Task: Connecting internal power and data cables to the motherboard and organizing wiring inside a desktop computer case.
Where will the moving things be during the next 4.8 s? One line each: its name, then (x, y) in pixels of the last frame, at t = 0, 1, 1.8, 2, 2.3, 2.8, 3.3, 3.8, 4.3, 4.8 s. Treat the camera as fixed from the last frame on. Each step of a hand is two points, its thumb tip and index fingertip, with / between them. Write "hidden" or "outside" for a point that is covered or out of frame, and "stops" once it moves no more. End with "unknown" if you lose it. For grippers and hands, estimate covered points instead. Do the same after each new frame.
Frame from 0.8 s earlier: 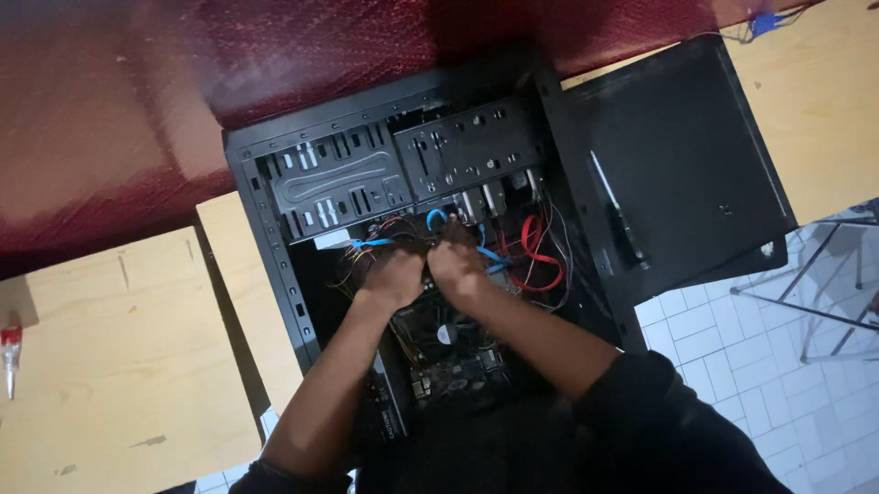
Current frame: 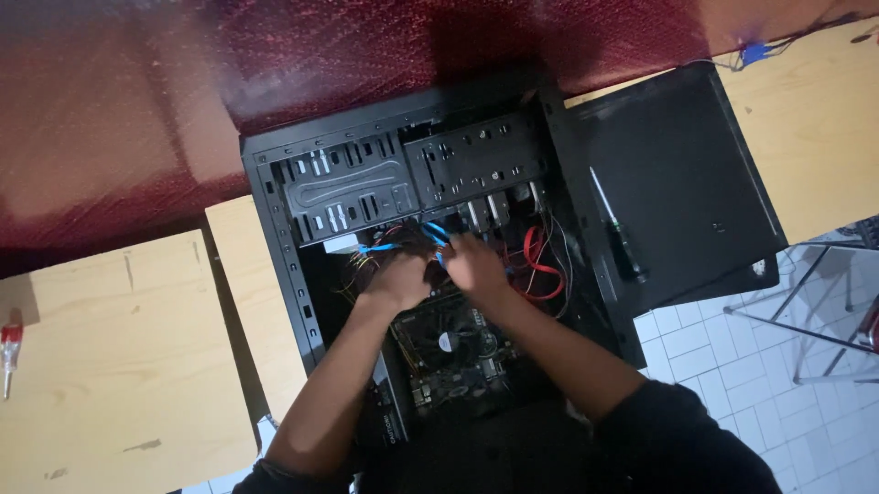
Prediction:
red SATA cable: (540, 263) (540, 263) (540, 263) (515, 267) (498, 267) (512, 259) (520, 257) (510, 262) (514, 256) (525, 245)
left hand: (431, 281)/(426, 283) (444, 257)/(437, 251) (487, 286)/(491, 282) (509, 304)/(517, 281) (482, 295)/(482, 288) (519, 297)/(513, 283) (524, 287)/(523, 281) (503, 269)/(492, 248) (515, 268)/(504, 256) (535, 250)/(526, 248)
right hand: (452, 252)/(453, 252) (451, 261)/(453, 264) (551, 307)/(554, 278) (530, 309)/(520, 286) (534, 322)/(533, 310) (531, 265)/(532, 252) (537, 262)/(531, 249) (520, 271)/(520, 248) (525, 250)/(530, 241) (525, 251)/(531, 244)

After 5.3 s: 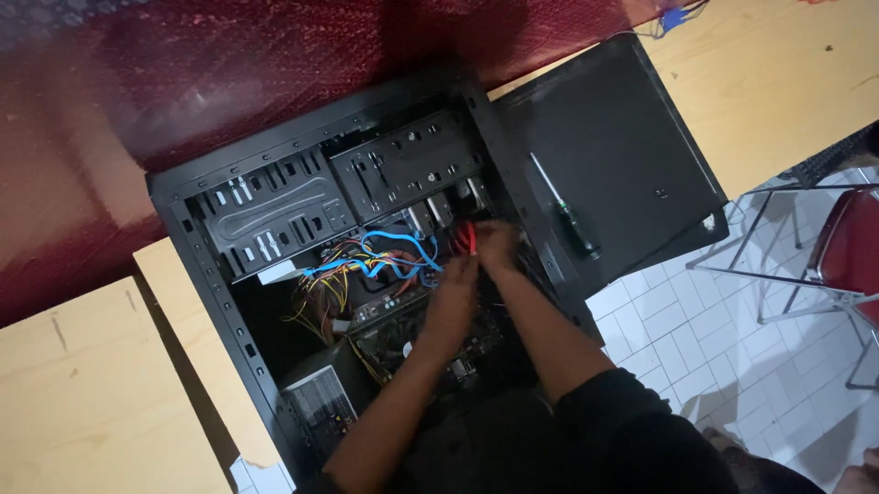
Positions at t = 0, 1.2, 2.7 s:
blue SATA cable: (398, 240) (398, 240) (417, 241)
left hand: (469, 279)/(476, 255) (477, 303)/(469, 256) (412, 267)/(408, 239)
right hand: (471, 234)/(473, 230) (467, 234)/(465, 227) (458, 233)/(456, 225)

